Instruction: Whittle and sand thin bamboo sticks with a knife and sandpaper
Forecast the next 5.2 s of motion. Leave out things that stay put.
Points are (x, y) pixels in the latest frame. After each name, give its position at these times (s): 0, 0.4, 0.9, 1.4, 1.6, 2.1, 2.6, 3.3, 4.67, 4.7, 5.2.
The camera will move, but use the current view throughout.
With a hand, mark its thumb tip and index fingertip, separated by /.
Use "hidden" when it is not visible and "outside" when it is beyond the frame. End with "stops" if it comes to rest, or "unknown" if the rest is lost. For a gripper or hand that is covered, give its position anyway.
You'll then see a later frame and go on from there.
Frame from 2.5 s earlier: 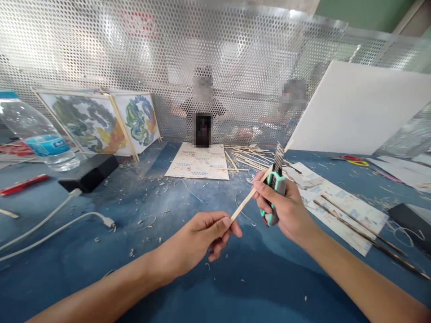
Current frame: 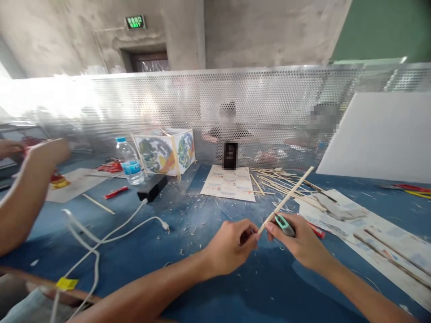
thin bamboo stick: (285, 200) (267, 189) (274, 192) (268, 193) (263, 190) (262, 189) (265, 189) (267, 178) (268, 200) (275, 202) (261, 228)
green utility knife: (284, 224) (288, 211) (284, 224) (269, 235) (267, 234) (267, 233) (267, 230) (265, 235) (291, 213) (290, 213) (288, 216)
left hand: (260, 237)/(262, 243) (262, 220)/(262, 229) (260, 234)/(260, 241) (255, 228)/(259, 235) (254, 230)/(257, 235) (255, 229)/(252, 245) (253, 225)/(250, 243) (256, 244)/(256, 247) (252, 223)/(254, 218) (254, 226)/(257, 224) (267, 251)/(279, 258)
right hand: (265, 226)/(273, 239) (270, 204)/(273, 213) (265, 224)/(264, 230) (266, 235)/(263, 231) (270, 235)/(265, 228) (272, 232)/(266, 225) (273, 230)/(269, 224) (273, 235)/(266, 227) (275, 213)/(269, 195) (274, 214)/(268, 197) (271, 215)/(271, 216)

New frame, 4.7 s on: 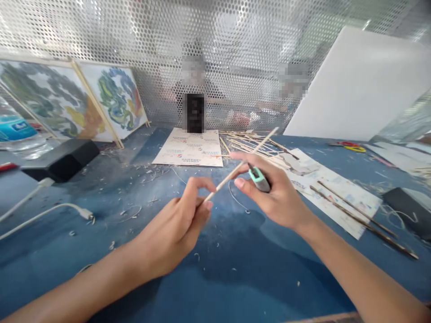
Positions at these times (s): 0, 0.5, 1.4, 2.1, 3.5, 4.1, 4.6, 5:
thin bamboo stick: (240, 166) (219, 205) (213, 159) (193, 150) (239, 115) (323, 171) (325, 206) (320, 231)
green utility knife: (258, 178) (255, 182) (225, 186) stops
small piece of sandpaper: hidden hidden hidden (283, 160) (208, 203) (206, 200) (210, 197) (209, 197)
left hand: (211, 200)/(215, 198) (222, 241)/(240, 247) (214, 216)/(221, 190) (203, 186)/(197, 160) (215, 195)/(219, 199) (221, 200)/(231, 201) (218, 200)/(231, 192) (217, 205)/(223, 186)
right hand: (238, 181)/(231, 160) (234, 183)/(234, 184) (247, 166)/(241, 171) (288, 169)/(279, 166) (218, 192)/(215, 199) (215, 204)/(210, 210) (218, 204)/(222, 212) (220, 204)/(219, 208)

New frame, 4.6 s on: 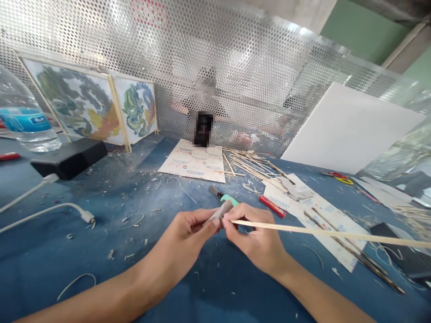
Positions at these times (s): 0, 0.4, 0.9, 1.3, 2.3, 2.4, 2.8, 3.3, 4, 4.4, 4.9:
thin bamboo stick: (327, 233) (322, 257) (335, 246) (316, 249) (293, 247) (292, 252) (299, 248) (300, 247) (271, 200) (229, 229) (237, 242)
small piece of sandpaper: (222, 213) (220, 212) (214, 201) (220, 212) (225, 217) (224, 216) (221, 220) (221, 220) (201, 204) stops
left hand: (229, 217)/(240, 210) (226, 221)/(232, 203) (213, 208)/(217, 201) (223, 222)/(220, 230) (220, 227)/(224, 231) (220, 227)/(227, 217) (219, 227)/(231, 206) (217, 225)/(228, 203) (216, 214)/(216, 192) (235, 224)/(244, 227) (245, 239)/(254, 259)
right hand: (225, 221)/(229, 229) (227, 221)/(226, 225) (244, 199)/(241, 199) (229, 226)/(229, 236) (229, 223)/(229, 235) (229, 224)/(228, 235) (231, 219)/(232, 231) (233, 218)/(237, 234) (236, 263)/(262, 262) (250, 320)/(269, 308) outside

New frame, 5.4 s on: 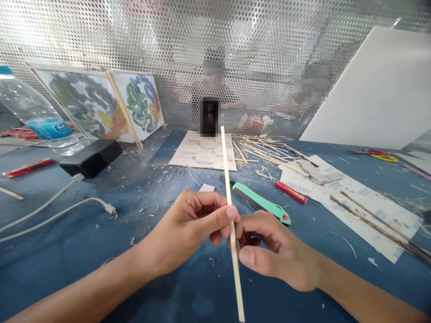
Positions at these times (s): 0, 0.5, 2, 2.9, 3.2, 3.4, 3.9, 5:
thin bamboo stick: (232, 220) (225, 214) (222, 200) (223, 207) (227, 218) (231, 228) (224, 227) (213, 193)
green utility knife: (259, 202) (259, 202) (259, 202) (259, 202) (259, 202) (259, 202) (252, 193) (246, 196)
left hand: (241, 214)/(234, 234) (233, 201)/(230, 224) (230, 198)/(224, 221) (231, 202)/(220, 228) (236, 217)/(217, 237) (242, 223)/(218, 243) (238, 208)/(240, 232) (218, 196)/(214, 213)
right hand: (239, 261)/(239, 264) (233, 250)/(247, 258) (232, 248)/(238, 255) (241, 248)/(250, 250) (245, 204)/(241, 206) (251, 205)/(239, 204) (242, 205)/(242, 201) (245, 207)/(243, 183)

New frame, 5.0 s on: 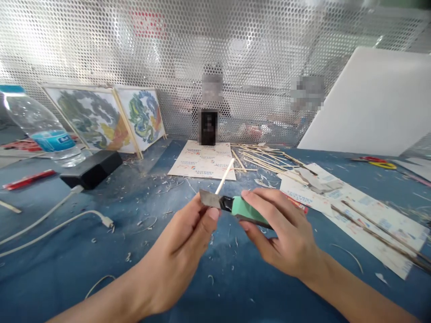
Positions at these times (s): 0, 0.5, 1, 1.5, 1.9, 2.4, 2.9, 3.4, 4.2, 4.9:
thin bamboo stick: (212, 206) (212, 206) (203, 205) (206, 233) (207, 236) (208, 230) (212, 243) (207, 233) (233, 256) (237, 236)
green utility knife: (246, 209) (247, 209) (288, 174) (248, 219) (247, 223) (250, 218) (287, 186) (251, 215) (283, 208) (293, 194)
left hand: (217, 209)/(213, 227) (216, 211)/(209, 228) (214, 197)/(210, 217) (216, 215)/(205, 243) (217, 225)/(207, 253) (216, 217)/(206, 247) (223, 219)/(218, 253) (217, 212)/(203, 246) (240, 239)/(251, 265) (235, 236)/(250, 257)
right hand: (244, 220)/(242, 195) (248, 217)/(250, 195) (277, 183)/(288, 161) (253, 231)/(249, 204) (253, 234)/(248, 207) (251, 228)/(253, 202) (279, 197)/(284, 172) (255, 226)/(255, 201) (262, 204)/(262, 196) (271, 186)/(272, 190)

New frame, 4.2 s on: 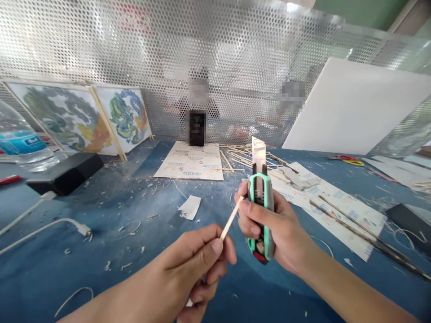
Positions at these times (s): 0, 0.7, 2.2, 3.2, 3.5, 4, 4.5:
thin bamboo stick: (213, 256) (219, 236) (206, 229) (212, 211) (218, 208) (225, 201) (217, 188)
green utility knife: (260, 206) (270, 193) (248, 187) (241, 206) (238, 208) (260, 181) (240, 203)
left hand: (221, 239)/(231, 262) (217, 235)/(232, 255) (212, 218)/(202, 248) (212, 215)/(215, 236) (215, 218)/(213, 242) (215, 221)/(212, 245) (208, 217)/(207, 242)
right hand: (241, 203)/(242, 196) (250, 185)/(252, 189) (251, 193)/(249, 193) (245, 207)/(238, 199) (247, 212)/(239, 204) (254, 184)/(259, 188) (236, 205)/(242, 207)

